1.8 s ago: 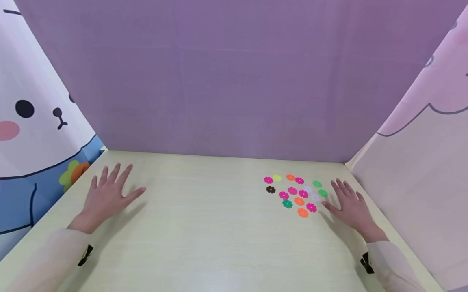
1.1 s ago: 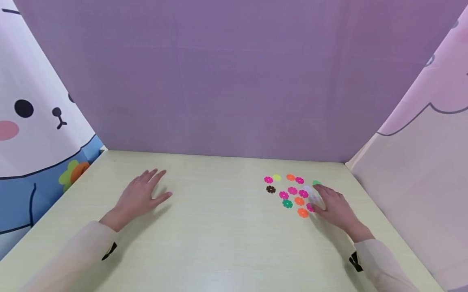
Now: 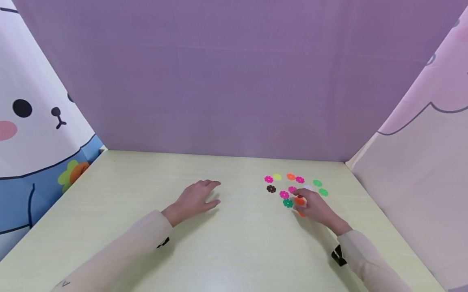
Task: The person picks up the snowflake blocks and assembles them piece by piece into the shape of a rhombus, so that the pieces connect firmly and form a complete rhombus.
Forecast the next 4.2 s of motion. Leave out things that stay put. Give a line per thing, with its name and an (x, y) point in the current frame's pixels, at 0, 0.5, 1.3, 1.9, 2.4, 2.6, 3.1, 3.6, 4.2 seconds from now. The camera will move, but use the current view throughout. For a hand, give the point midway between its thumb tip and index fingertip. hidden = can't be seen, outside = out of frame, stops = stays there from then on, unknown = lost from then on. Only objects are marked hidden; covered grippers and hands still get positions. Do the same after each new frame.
left hand: (218, 193) (237, 190) (259, 185) (266, 189) (268, 189) (269, 189) (271, 190) (272, 193) (270, 196)

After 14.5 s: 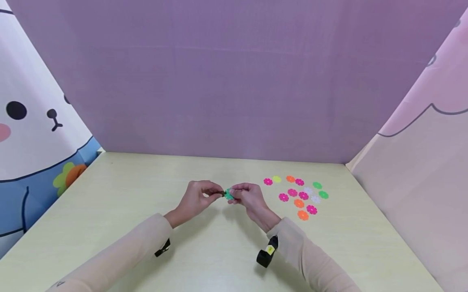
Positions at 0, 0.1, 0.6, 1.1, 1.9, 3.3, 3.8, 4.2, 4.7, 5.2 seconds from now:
magenta snowflake block: (268, 182) (268, 182) (268, 182) (268, 182) (268, 182) (268, 182) (268, 182) (268, 182) (264, 179) (251, 186)
right hand: (228, 191) (228, 191) (227, 192) (228, 192) (237, 193) (268, 181) (267, 182) (269, 181) (263, 178) (252, 184)

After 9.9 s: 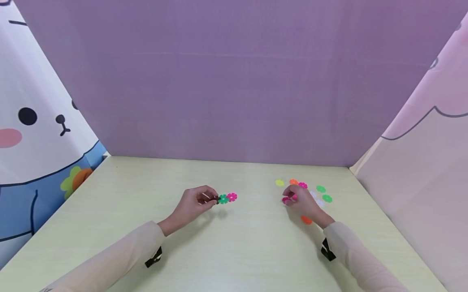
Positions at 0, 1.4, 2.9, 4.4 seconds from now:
magenta snowflake block: (286, 200) (287, 199) (245, 199) (243, 199)
right hand: (283, 200) (286, 197) (244, 195) (241, 195)

